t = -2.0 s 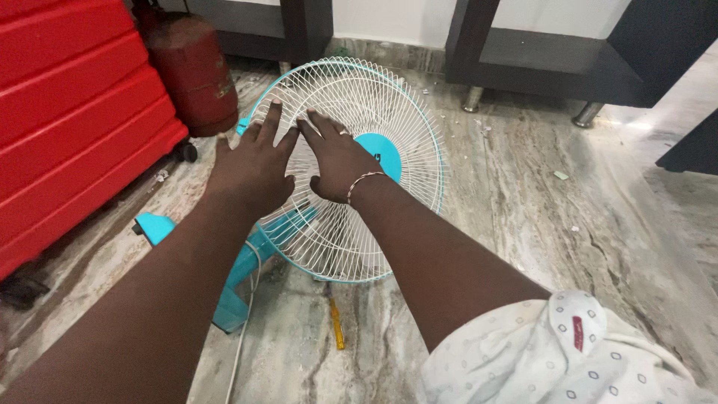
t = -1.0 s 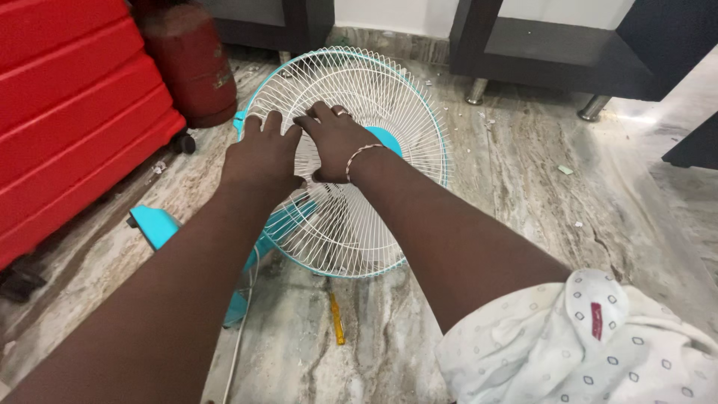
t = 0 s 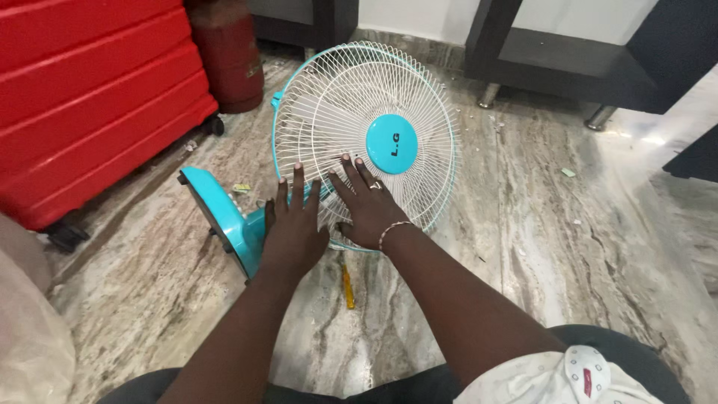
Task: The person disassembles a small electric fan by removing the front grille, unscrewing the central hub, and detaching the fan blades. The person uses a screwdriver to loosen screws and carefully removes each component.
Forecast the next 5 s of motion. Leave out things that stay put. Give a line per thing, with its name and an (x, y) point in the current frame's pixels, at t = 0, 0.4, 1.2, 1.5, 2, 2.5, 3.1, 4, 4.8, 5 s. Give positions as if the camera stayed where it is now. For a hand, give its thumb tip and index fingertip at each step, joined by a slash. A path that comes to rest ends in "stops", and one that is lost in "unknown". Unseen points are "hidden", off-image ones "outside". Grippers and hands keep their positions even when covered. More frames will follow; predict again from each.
turquoise table fan with white grille: (340, 174) (343, 171) (347, 175) (344, 172) (341, 167) (348, 173) (346, 175) (355, 177) (359, 178) (364, 176)
yellow screwdriver: (347, 283) (347, 283) (347, 283) (347, 283) (347, 283) (347, 283) (347, 283) (289, 125) (297, 139) (307, 139)
left hand: (324, 235)/(313, 184) (328, 200)/(284, 158) (295, 164)/(298, 168) (300, 161)/(292, 170) (302, 156)/(262, 155) (383, 257)/(359, 263) (337, 292)/(319, 287) (286, 138)/(297, 143) (296, 159)/(302, 164) (306, 159)/(309, 164)
right hand: (338, 229)/(330, 172) (351, 197)/(336, 161) (328, 163)/(330, 101) (324, 165)/(329, 109) (340, 165)/(349, 125) (321, 174)/(323, 112) (329, 178)/(317, 114) (320, 101)/(329, 62) (319, 120)/(323, 96) (324, 112)/(347, 67)

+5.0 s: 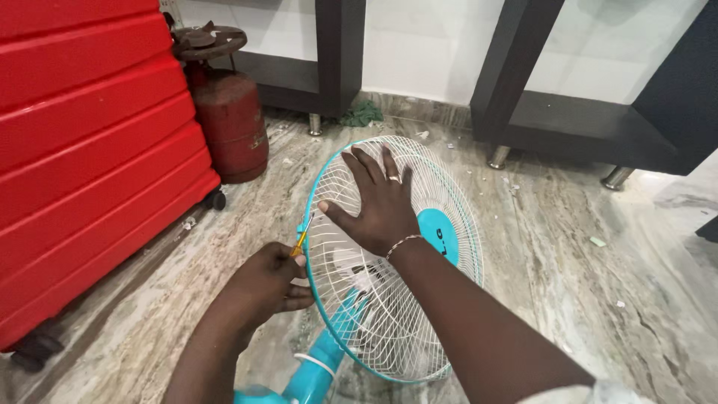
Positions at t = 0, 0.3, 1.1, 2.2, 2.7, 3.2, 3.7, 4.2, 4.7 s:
turquoise table fan with white grille: (370, 277) (367, 280) (371, 258) (373, 253) (367, 246) (367, 265) (373, 260) (373, 244) (374, 233)
yellow screwdriver: (300, 244) (284, 242) (295, 233) (303, 236) (313, 240) (317, 246) (334, 239) (340, 230) (344, 207)
left hand: (300, 261)/(303, 263) (276, 259)/(279, 256) (292, 248)/(300, 247) (321, 237)/(314, 244) (322, 251)/(324, 259) (321, 261)/(326, 263) (319, 223)/(340, 229) (331, 204)/(350, 224) (338, 200)/(313, 180)
right hand: (320, 207)/(345, 152) (321, 204)/(356, 161) (326, 178)/(351, 141) (355, 185)/(366, 158) (330, 236)/(352, 192) (313, 254)/(331, 258) (332, 240)/(341, 238) (341, 238)/(344, 216) (338, 207)/(340, 192)

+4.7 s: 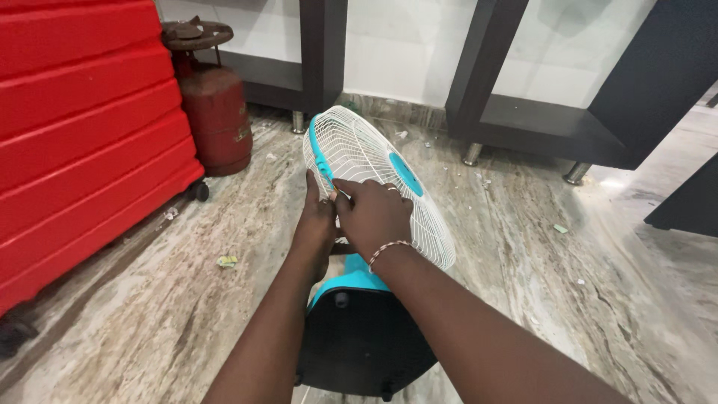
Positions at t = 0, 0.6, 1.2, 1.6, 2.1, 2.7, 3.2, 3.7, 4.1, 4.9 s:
yellow screwdriver: (341, 194) (333, 182) (332, 187) (336, 190) (340, 197) (334, 213) (329, 221) stops
left hand: (333, 191)/(307, 174) (344, 193)/(320, 168) (322, 175)/(335, 183) (330, 186)/(334, 179) (322, 187)/(347, 195) (329, 214)/(321, 186) (322, 196)/(317, 199) (320, 195)/(318, 206) stops
right hand: (334, 196)/(335, 184) (336, 186)/(332, 179) (338, 191)/(341, 191) (336, 198)/(342, 197) (339, 200)/(351, 193) (333, 222)/(341, 210) (324, 220)/(333, 222) (328, 231)/(329, 223) (329, 230)/(340, 225) (331, 232)/(335, 218)

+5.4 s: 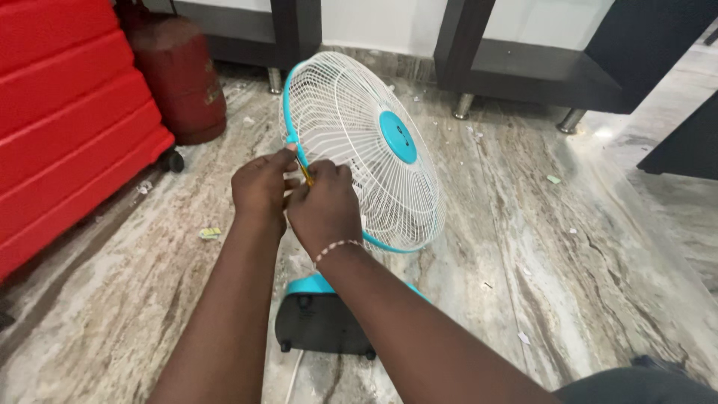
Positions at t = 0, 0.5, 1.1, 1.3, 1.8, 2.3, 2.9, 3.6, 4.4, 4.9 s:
right hand: (304, 187)/(313, 173) (302, 184)/(312, 188) (304, 183)/(309, 182) (304, 187)/(310, 181) (304, 183)/(295, 179) (299, 185)/(310, 176) (291, 178)/(308, 171) (302, 178)/(306, 171) (300, 186)/(307, 162) (295, 186)/(300, 160)

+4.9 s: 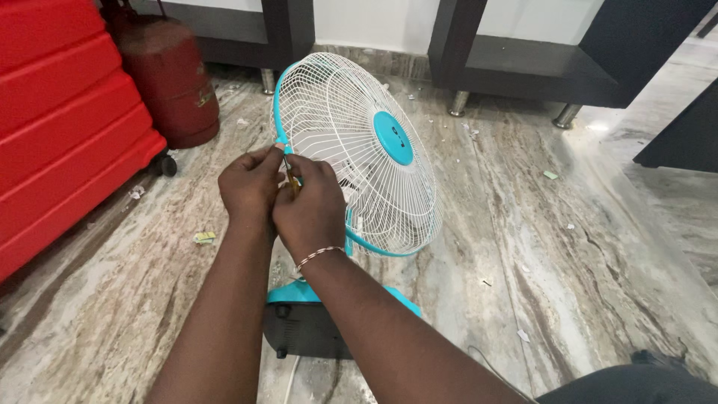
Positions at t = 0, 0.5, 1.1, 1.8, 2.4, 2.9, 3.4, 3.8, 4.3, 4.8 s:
turquoise table fan with white grille: (346, 181) (345, 179) (350, 179) (356, 188) (362, 183) (352, 183) (348, 185) stops
left hand: (279, 145)/(279, 154) (285, 146)/(284, 161) (287, 144)/(285, 159) (285, 157)/(279, 174) (289, 152)/(283, 173) (280, 152)/(272, 168) (271, 154)/(268, 169) (272, 155)/(269, 169) (268, 156)/(263, 173) (267, 155)/(262, 170)
right hand: (286, 186)/(291, 159) (290, 179)/(297, 185) (291, 178)/(296, 172) (288, 173)/(298, 183) (292, 171)/(304, 179) (276, 191)/(275, 187) (273, 194)/(268, 192) (285, 196)/(281, 185) (277, 189)/(275, 192) (270, 181)/(277, 198)

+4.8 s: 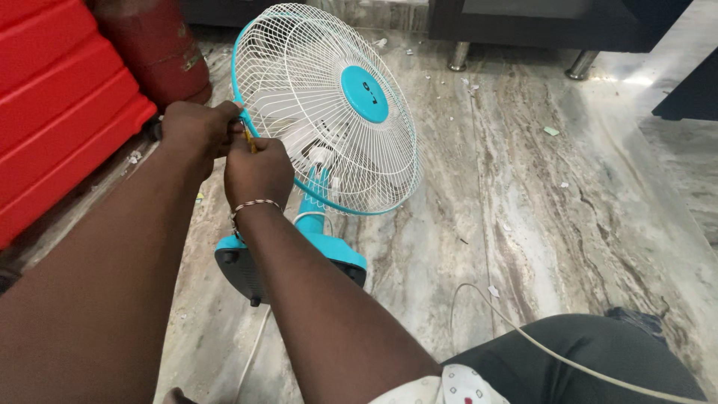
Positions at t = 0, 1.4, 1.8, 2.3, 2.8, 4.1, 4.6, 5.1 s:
right hand: (236, 132)/(248, 151) (251, 138)/(251, 143) (248, 138)/(249, 141) (245, 136)/(244, 139) (247, 151)/(248, 135) (246, 142)/(240, 143) (240, 153)/(251, 134) (237, 144)/(244, 131)

